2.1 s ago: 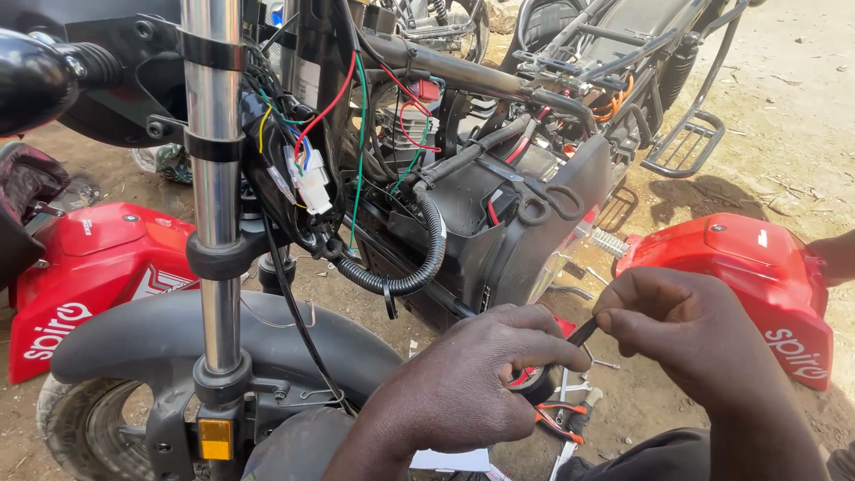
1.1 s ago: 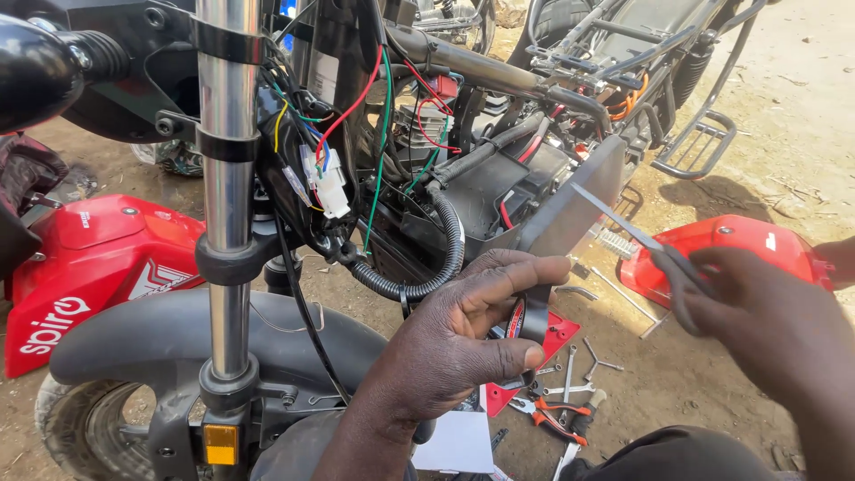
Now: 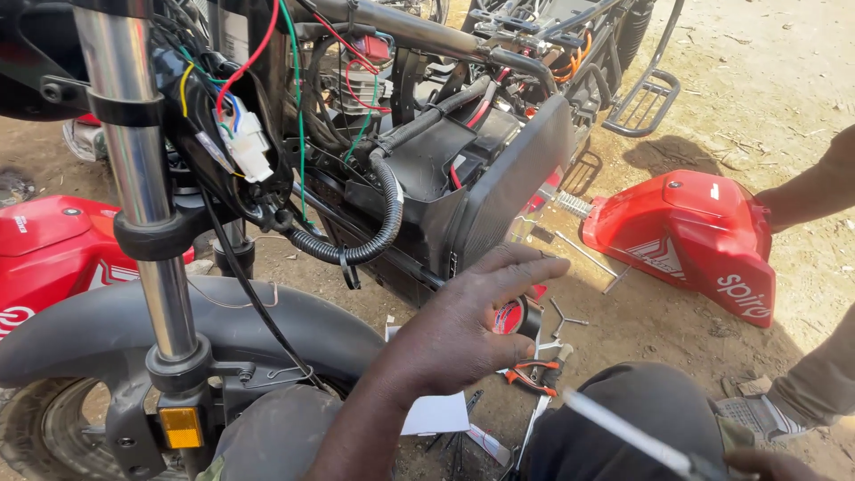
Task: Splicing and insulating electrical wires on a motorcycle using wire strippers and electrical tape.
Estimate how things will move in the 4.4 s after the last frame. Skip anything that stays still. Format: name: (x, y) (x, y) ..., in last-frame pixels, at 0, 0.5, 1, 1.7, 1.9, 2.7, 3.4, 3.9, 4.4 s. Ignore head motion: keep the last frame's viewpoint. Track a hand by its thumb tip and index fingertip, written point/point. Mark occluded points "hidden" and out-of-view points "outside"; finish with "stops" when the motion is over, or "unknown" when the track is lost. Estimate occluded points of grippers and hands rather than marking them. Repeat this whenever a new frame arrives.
roll of black electrical tape: (517, 321) (593, 381) (683, 452) hidden hidden hidden hidden hidden hidden
strip of black tape: hidden hidden hidden (490, 368) (443, 322) (319, 107) (262, 93) (261, 94) (255, 102)
red wire: (254, 57) (254, 57) (254, 57) (254, 57) (254, 57) (254, 57) (266, 41) (264, 34) (251, 34)
left hand: (527, 353)/(577, 274) outside/(760, 461) (630, 436)/(691, 431) (463, 399)/(472, 420) (413, 387)/(411, 365) (199, 106)/(186, 60) (219, 114)/(229, 101) (225, 104)/(233, 110) (225, 104)/(216, 97)

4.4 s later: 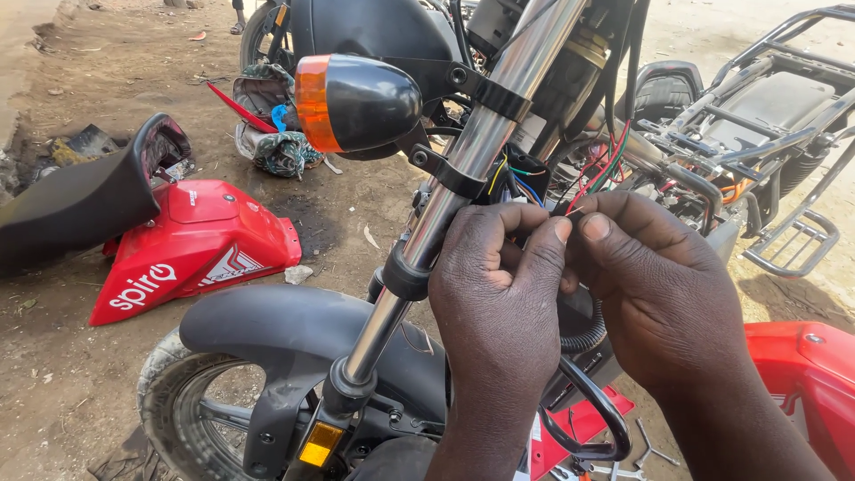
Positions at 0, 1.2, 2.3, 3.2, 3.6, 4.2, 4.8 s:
strip of black tape: (569, 220) (575, 241) (579, 192) hidden hidden (585, 241) hidden
red wire: (601, 174) (620, 189) hidden (600, 230) (622, 170) (625, 174) (608, 204)
left hand: (556, 222)/(549, 213) (573, 243)/(592, 239) (581, 221)/(580, 211) (558, 255)/(566, 261) (553, 244)/(564, 248) (572, 256)/(578, 241) (585, 220)/(584, 211)
right hand: (594, 227)/(573, 220) (644, 227)/(603, 244) (597, 201)/(595, 209) (611, 233)/(593, 215) (599, 227)/(566, 238) (602, 240)/(608, 239) (610, 195)/(602, 176)

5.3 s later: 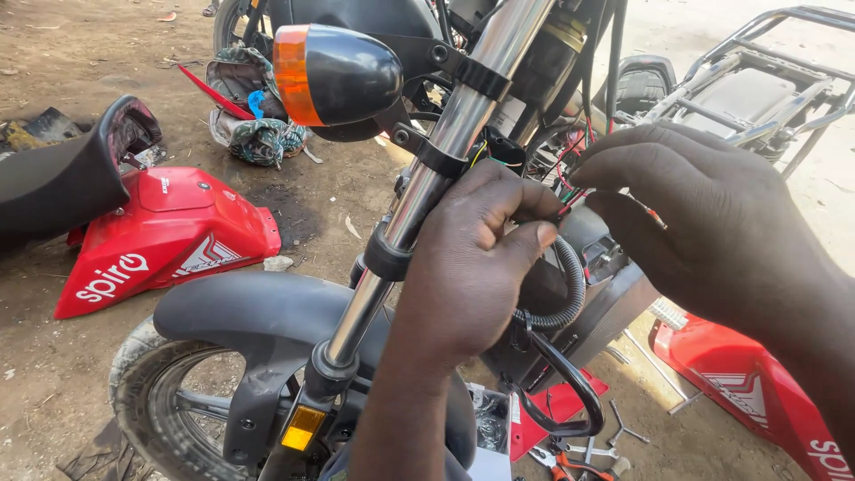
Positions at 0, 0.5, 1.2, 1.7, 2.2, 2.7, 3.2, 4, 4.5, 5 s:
red wire: (572, 198) (605, 137) hidden hidden (595, 146) (601, 144) (612, 131) (606, 137) (603, 141) (607, 146)
left hand: (544, 224)/(559, 219) (534, 205)/(550, 206) (547, 206)/(521, 189) (551, 193)/(558, 181) (559, 227)/(562, 236) (534, 210)/(546, 223) (564, 220)/(557, 211) (563, 211)/(561, 210) (536, 206)/(549, 224) (533, 208)/(553, 219)
right hand: (606, 196)/(586, 175) (571, 200)/(543, 208) (563, 161)/(560, 163) (566, 160)/(564, 158) (602, 222)/(575, 181) (559, 213)/(550, 215) (580, 166)/(572, 185) (602, 181)/(566, 146) (592, 189)/(560, 211) (579, 210)/(564, 214)

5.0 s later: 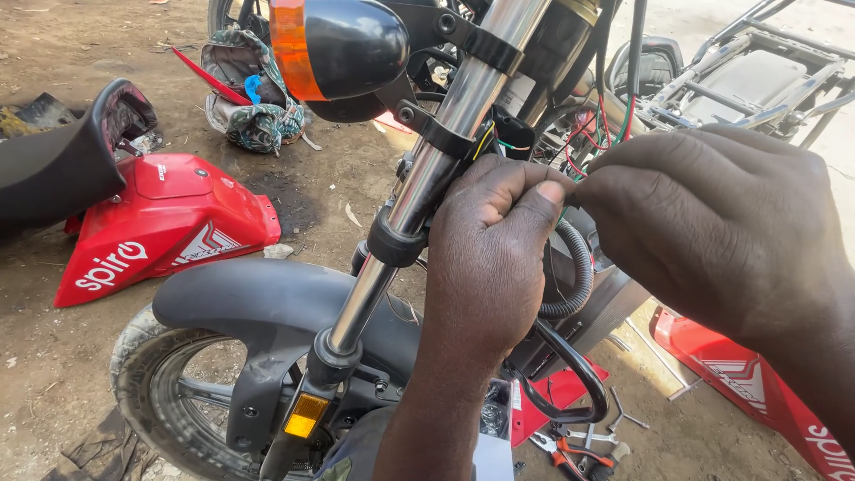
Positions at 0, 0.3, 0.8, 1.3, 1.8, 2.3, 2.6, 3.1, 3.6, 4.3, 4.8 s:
strip of black tape: hidden hidden (568, 176) (575, 187) (580, 197) hidden hidden hidden hidden hidden hidden
red wire: (627, 126) (626, 121) (624, 114) (615, 156) (607, 191) (634, 114) hidden hidden hidden (564, 119) (608, 130)
left hand: (546, 191)/(567, 203) (585, 195)/(575, 180) (543, 177)/(553, 213) (543, 201)/(540, 157) (549, 202)/(569, 192) (538, 204)/(568, 188) (578, 194)/(583, 199) (540, 185)/(556, 172) (567, 186)/(576, 178) (518, 167)/(522, 189) (444, 167)/(460, 148)
right hand: (595, 193)/(579, 198) (596, 161)/(600, 162) (616, 172)/(592, 185) (613, 181)/(582, 179) (608, 209)/(593, 179) (592, 175)/(570, 185) (587, 166)/(595, 161) (608, 171)/(562, 176) (580, 187)/(584, 185) (658, 449)/(626, 430) unknown

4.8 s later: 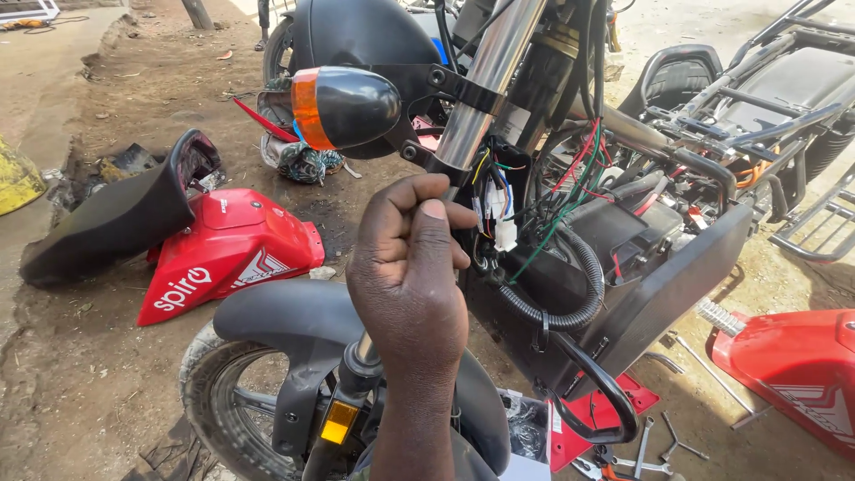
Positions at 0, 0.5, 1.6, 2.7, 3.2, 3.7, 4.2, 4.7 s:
grey-handled scissors: hidden hidden hidden hidden hidden (698, 448) (623, 264) (618, 290)
strip of black tape: hidden (493, 203) (518, 203) (531, 198) stops
red wire: (572, 167) (542, 164) (566, 158) (580, 165) stops
green wire: (550, 230) (550, 230) (545, 155) (682, 238) (721, 198) (696, 205) (675, 198) (677, 214)
left hand: (430, 206)/(445, 189) (487, 217)/(483, 213) (498, 236)/(505, 228) (607, 230)/(612, 238) (631, 208)/(625, 219) (626, 215)/(618, 221) (597, 216)/(603, 232) (596, 228)/(598, 207)

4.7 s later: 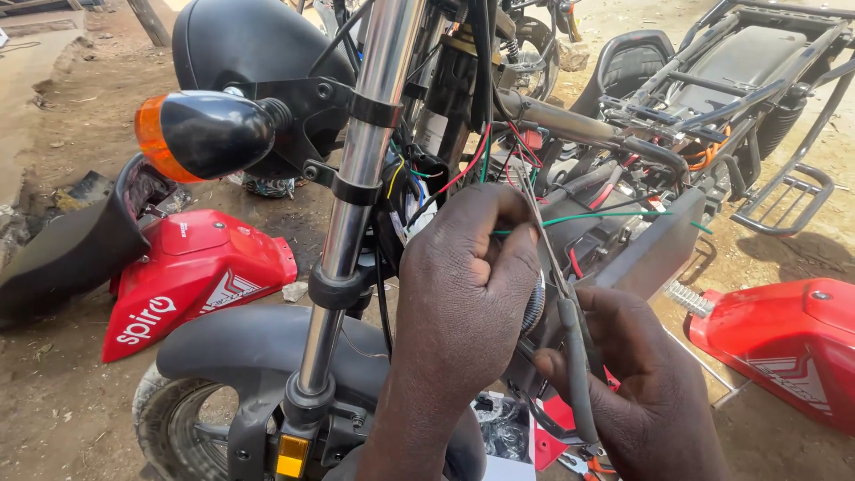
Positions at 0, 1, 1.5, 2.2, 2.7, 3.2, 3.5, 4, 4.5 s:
green wire: (581, 216) (598, 239) (589, 220) (562, 220) (582, 228) (586, 221) (584, 217) (591, 239) (594, 211)
left hand: (520, 232)/(521, 209) (533, 291)/(572, 197) (527, 244)/(534, 142) (488, 236)/(466, 124) (514, 257)/(520, 229) (522, 254)/(537, 221) (547, 231)/(545, 224) (537, 239)/(545, 242) (527, 247)/(550, 162)
right hand: (537, 365)/(555, 299) (546, 359)/(562, 302) (570, 372)/(559, 317) (556, 372)/(550, 320) (566, 380)/(563, 321) (574, 376)/(568, 317) (566, 379)/(562, 317) (544, 376)/(559, 303) (547, 369)/(562, 311)

